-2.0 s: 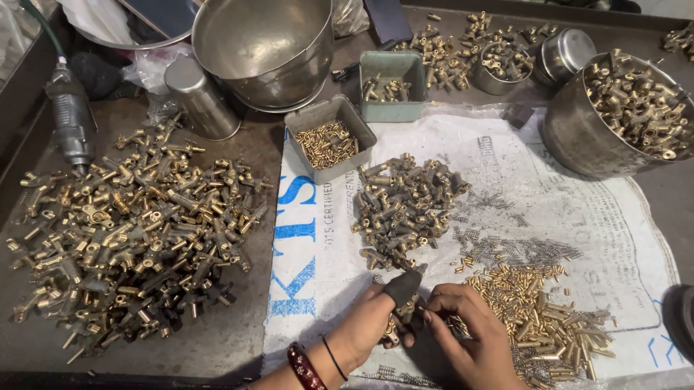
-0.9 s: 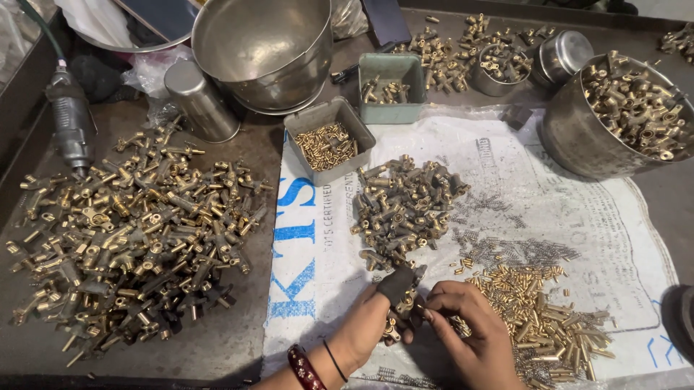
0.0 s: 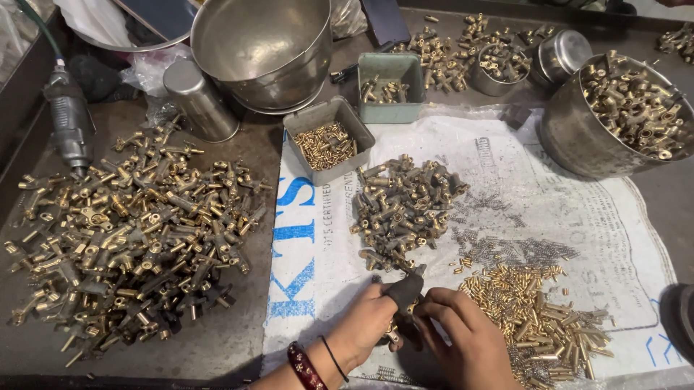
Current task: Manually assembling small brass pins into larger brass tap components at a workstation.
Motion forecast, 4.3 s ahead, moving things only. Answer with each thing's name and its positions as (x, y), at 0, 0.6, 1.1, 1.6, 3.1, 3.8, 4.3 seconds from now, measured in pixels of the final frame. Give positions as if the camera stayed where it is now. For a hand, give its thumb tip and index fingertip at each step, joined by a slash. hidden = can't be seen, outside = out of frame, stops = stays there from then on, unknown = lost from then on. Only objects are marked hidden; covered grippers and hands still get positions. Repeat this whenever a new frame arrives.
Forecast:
brass tap body: (399, 325) (400, 328) (400, 327) (405, 358) (392, 313) (400, 325) (403, 338)
left hand: (408, 285)/(419, 302) (412, 289)/(420, 312) (413, 285)/(421, 318) (432, 313)/(440, 347) (399, 271)/(412, 301) (406, 279)/(420, 311) (422, 293)/(431, 314)
right hand: (421, 324)/(426, 308) (420, 326)/(426, 316) (426, 329)/(429, 314) (431, 341)/(430, 332) (445, 311)/(440, 294) (442, 325)/(433, 304) (433, 333)/(437, 319)

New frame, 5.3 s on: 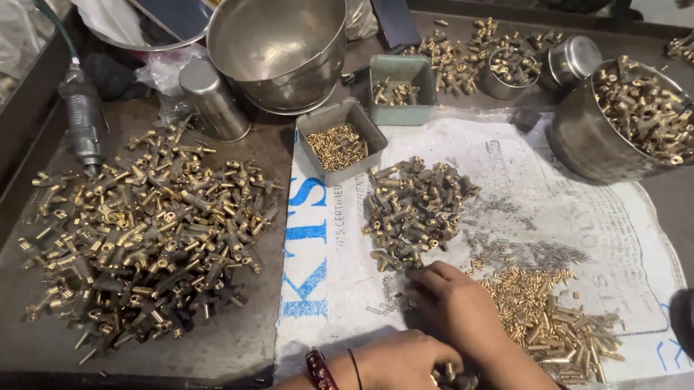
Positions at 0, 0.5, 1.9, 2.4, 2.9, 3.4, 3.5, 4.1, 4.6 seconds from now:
brass tap body: (447, 375) (442, 347) (423, 320) (430, 321) (423, 307) (428, 321) (415, 341) (405, 328) (400, 325)
left hand: outside/(455, 371) (444, 375)/(459, 346) (444, 331)/(445, 333) (445, 337)/(449, 332) (441, 328)/(446, 306) (426, 340)/(437, 329) (432, 329)/(437, 332) (425, 294)/(433, 313) (412, 277)/(421, 305)
right hand: (411, 294)/(411, 275) (447, 281)/(451, 269) (552, 311)/(560, 302) (546, 296)/(548, 279) (469, 307)/(458, 290) (455, 312)/(451, 294) (454, 322)/(450, 292) (447, 309)/(449, 294) (438, 316)/(433, 299)

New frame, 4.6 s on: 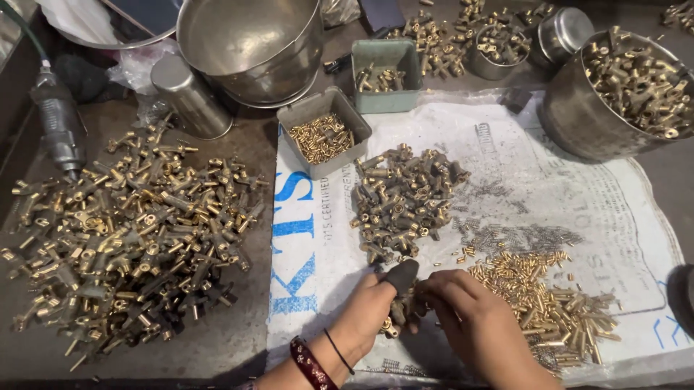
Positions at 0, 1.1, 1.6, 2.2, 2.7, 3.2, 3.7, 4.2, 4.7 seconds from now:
brass tap body: (397, 314) (400, 320) (200, 251) hidden hidden hidden hidden hidden hidden
brass tap body: hidden hidden hidden hidden hidden (460, 253) (457, 281) (434, 250) (463, 287)
left hand: (408, 265)/(418, 293) (413, 295)/(416, 307) (218, 258)/(212, 234) (438, 282)/(451, 248) (442, 273)/(449, 254) (446, 283)/(438, 237) (444, 308)/(462, 252) (447, 268)/(444, 243) (460, 307)/(471, 286)
right hand: (435, 304)/(429, 287) (423, 319)/(433, 306) (460, 315)/(463, 303) (432, 267)/(422, 252) (449, 259)/(443, 236) (476, 261)/(479, 248) (467, 285)/(474, 274) (501, 278)/(499, 258) (493, 269)/(497, 257)

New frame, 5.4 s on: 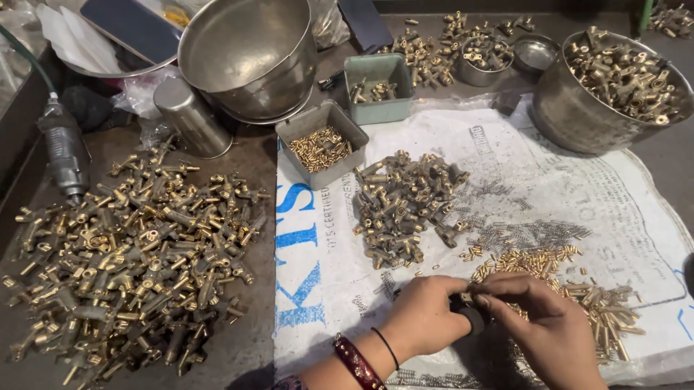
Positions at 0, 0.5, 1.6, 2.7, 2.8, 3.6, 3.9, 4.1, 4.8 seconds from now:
brass tap body: (464, 300) (455, 280) (469, 292) (474, 293) (478, 294) (447, 285) (452, 286) (448, 283) (456, 303)
long brass pin: hidden hidden (489, 295) (490, 281) (503, 277) hidden hidden hidden hidden
left hand: (477, 316)/(473, 302) (465, 297)/(470, 279) (472, 312)/(474, 297) (473, 315)/(477, 297) (474, 317)/(480, 295) (454, 252)/(463, 281) (458, 256)/(466, 290) (442, 256)/(464, 276) (475, 274)/(476, 294)
right hand: (489, 306)/(489, 295) (530, 295)/(543, 270) (511, 308)/(507, 293) (515, 288)/(507, 268) (529, 282)/(524, 259) (495, 272)/(490, 255) (475, 264)/(476, 251) (495, 268)/(490, 254) (489, 261)/(491, 256)

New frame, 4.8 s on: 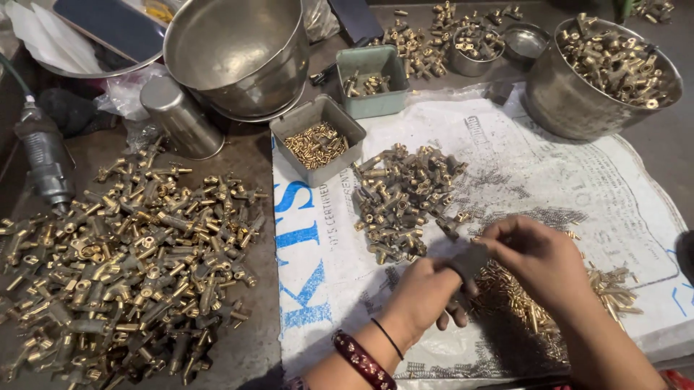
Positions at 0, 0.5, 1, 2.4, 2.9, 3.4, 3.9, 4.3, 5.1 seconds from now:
brass tap body: (455, 287) (444, 261) hidden hidden hidden hidden hidden hidden hidden
brass tap body: (448, 225) (468, 232) (433, 242) (468, 272) (476, 275) (488, 291) (462, 282) (449, 272) (452, 281)
left hand: (473, 258)/(475, 278) (458, 271)/(447, 242) (444, 261)/(448, 234) (475, 293)/(486, 276) (478, 298)/(492, 280) (497, 317)/(491, 304) (468, 253)/(476, 268) (444, 231)/(466, 270) (444, 245)/(464, 268)
right hand: (486, 245)/(487, 240) (478, 241)/(475, 227) (483, 333)/(473, 315) (559, 288)/(568, 280) (527, 275)/(515, 255) (515, 277)/(509, 272) (519, 248)/(519, 239) (470, 248)/(467, 236) (470, 280)/(475, 261)

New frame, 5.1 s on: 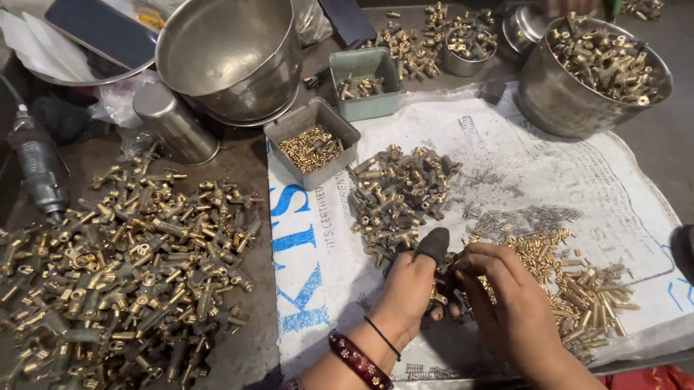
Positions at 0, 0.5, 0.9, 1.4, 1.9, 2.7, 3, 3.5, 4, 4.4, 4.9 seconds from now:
left hand: (436, 245)/(457, 267) (436, 240)/(451, 269) (441, 249)/(455, 268) (446, 240)/(453, 276) (446, 260)/(464, 273) (445, 239)/(454, 269) (443, 247)/(453, 271) (448, 245)/(447, 283) (445, 253)/(456, 275) (447, 260)/(461, 280) (451, 255)/(465, 279)
right hand: (463, 280)/(467, 260) (462, 282)/(464, 263) (462, 281)/(467, 266) (466, 280)/(470, 263) (469, 280)/(482, 264) (464, 283)/(475, 274) (464, 282)/(476, 274) (464, 286)/(473, 275) (467, 286)/(474, 275) (472, 288)/(484, 278) (475, 286)/(484, 275)

